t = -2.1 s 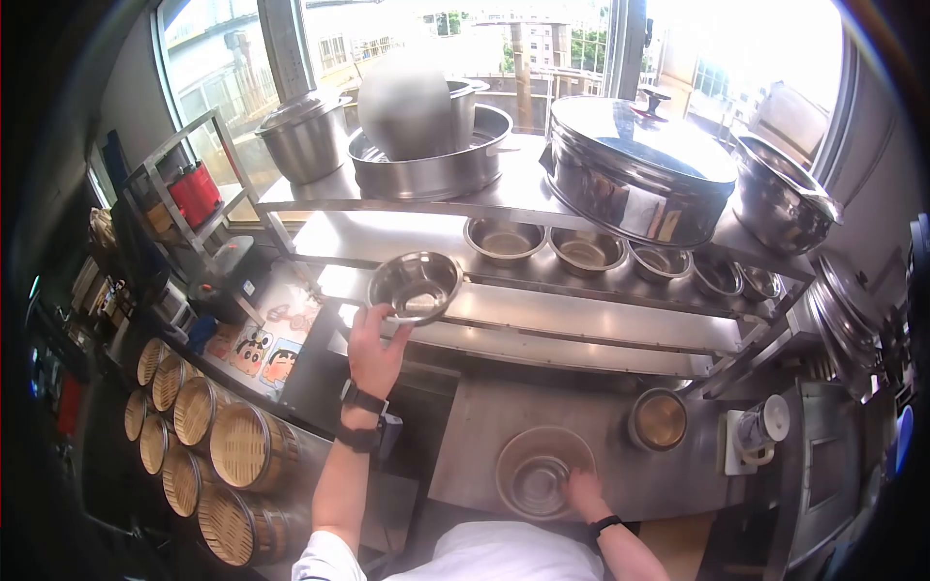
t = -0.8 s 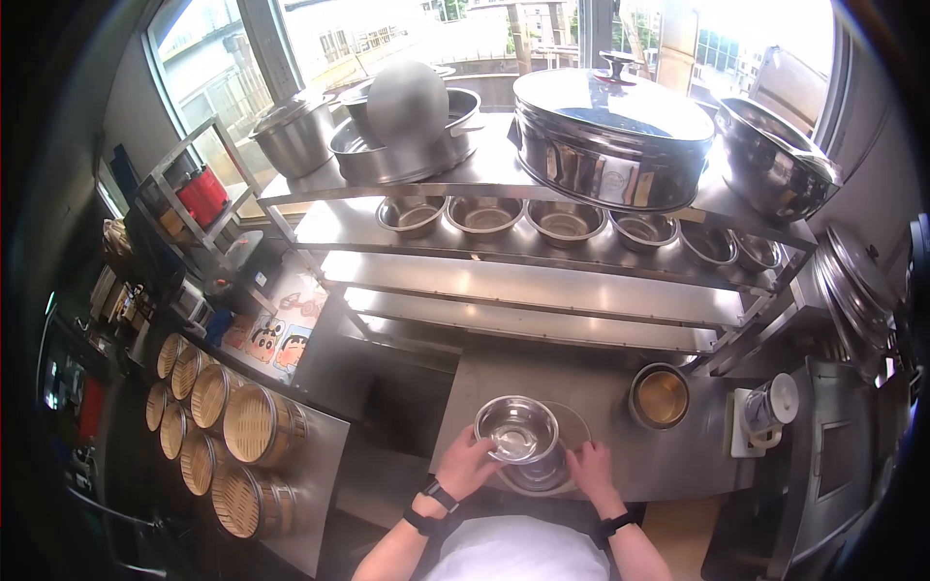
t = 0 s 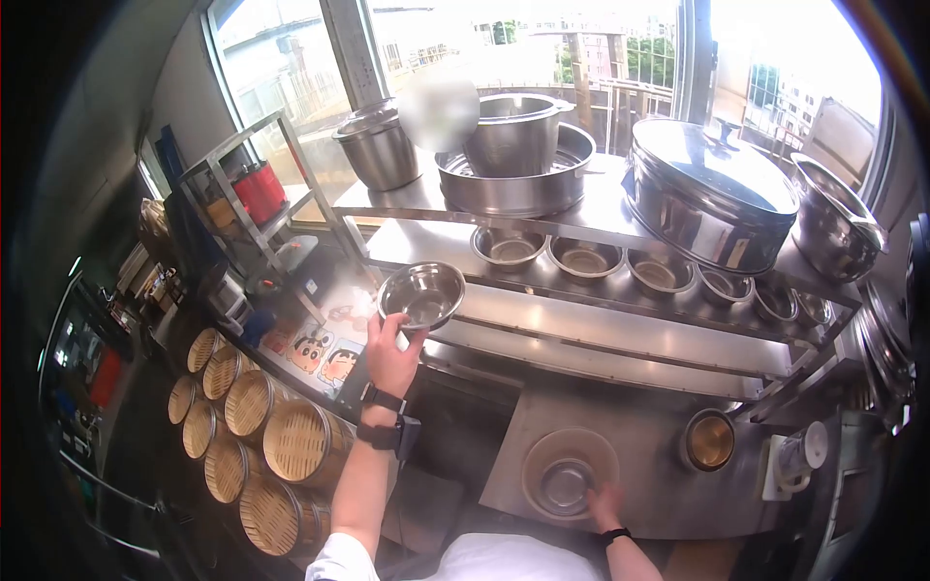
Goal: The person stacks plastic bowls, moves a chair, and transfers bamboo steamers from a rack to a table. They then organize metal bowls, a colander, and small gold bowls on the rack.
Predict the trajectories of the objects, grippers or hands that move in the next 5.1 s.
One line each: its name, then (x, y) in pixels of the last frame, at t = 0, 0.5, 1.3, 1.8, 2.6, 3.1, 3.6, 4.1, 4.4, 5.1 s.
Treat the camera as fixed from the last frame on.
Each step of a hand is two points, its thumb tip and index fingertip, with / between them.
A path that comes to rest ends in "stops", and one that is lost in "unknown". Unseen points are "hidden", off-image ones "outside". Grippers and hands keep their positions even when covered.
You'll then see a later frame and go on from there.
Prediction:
steel bowl: (421, 295) (435, 239) stops
steel bowl: (567, 485) (567, 485) (571, 473) (410, 300) (389, 231) stops
small steel bowl: hidden hidden hidden (566, 484) (566, 484) (566, 484) (562, 468) (483, 366) (420, 290) (408, 280)
left hand: (423, 330)/(408, 321) (437, 259)/(421, 244) (520, 485)/(532, 458) (390, 333)/(373, 323) (385, 232)/(370, 234) (385, 249)/(378, 237) (500, 457)/(513, 434) (470, 395)/(463, 381) (420, 310)/(410, 300) (442, 326)/(434, 309)
right hand: (588, 494)/(602, 491) (590, 493)/(601, 494) (587, 483)/(588, 484) (576, 496)/(593, 485) (589, 492)/(603, 484) (586, 494)/(601, 485) (586, 480)/(592, 471) (569, 485)/(585, 478) (578, 491)/(589, 485) (584, 487)/(590, 486)

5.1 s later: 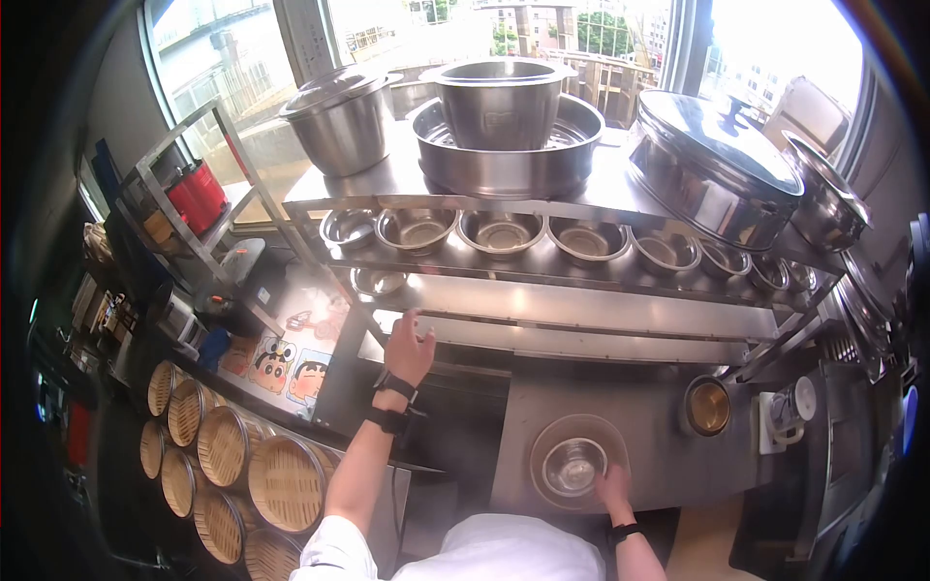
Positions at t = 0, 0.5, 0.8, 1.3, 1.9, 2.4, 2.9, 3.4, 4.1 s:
small steel bowl: (574, 468) (567, 440) (480, 371) (442, 286) stops
beige plastic colander: (578, 459) (578, 459) (578, 459) (578, 459) (583, 464) (585, 468) (577, 412) (549, 307) (533, 297)
left hand: (430, 331)/(418, 312) (540, 469)/(541, 452) (470, 403)/(459, 389) (440, 304)/(431, 292) (506, 412)/(504, 401) (540, 466)/(526, 456) (488, 474)/(485, 475) (476, 496)/(472, 495) (494, 498)/(490, 498)
right hand: (598, 473)/(604, 470) (610, 448)/(601, 446) (619, 475)/(636, 459) (614, 490)/(635, 472) (613, 488)/(630, 478) (625, 482)/(618, 491) (649, 428)/(643, 449) (588, 339)/(577, 343) (613, 436)/(604, 436)

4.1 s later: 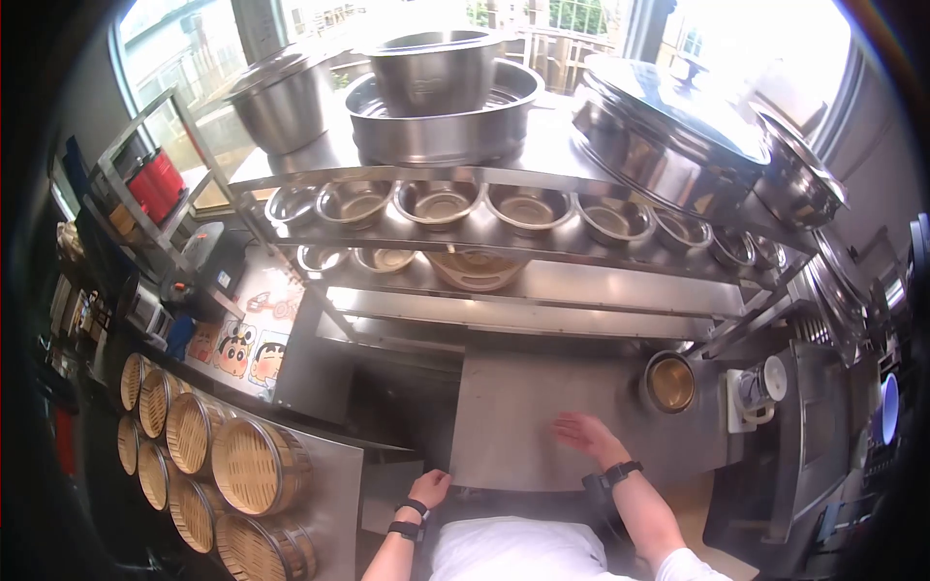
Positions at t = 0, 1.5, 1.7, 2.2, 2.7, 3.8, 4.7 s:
small gold bowl: (670, 383) (621, 437) (618, 436) (620, 421) (604, 292) (594, 278) (594, 278)
small gold bowl: hidden hidden hidden (669, 441) (669, 441) (686, 388) (641, 284)
dark metal bowl with nested gold bowl: (667, 385) (629, 438) stops
left hand: (449, 476)/(446, 475) (593, 439)/(582, 435) (587, 441)/(574, 438) (588, 428)/(579, 436) (573, 304)/(575, 318) (590, 443)/(577, 442) (586, 445)/(573, 444)
right hand: (568, 413)/(560, 412) (638, 435)/(646, 422) (632, 436)/(638, 430) (647, 421)/(643, 430) (629, 432)/(629, 431) (697, 396)/(698, 397) (657, 334)/(647, 336)

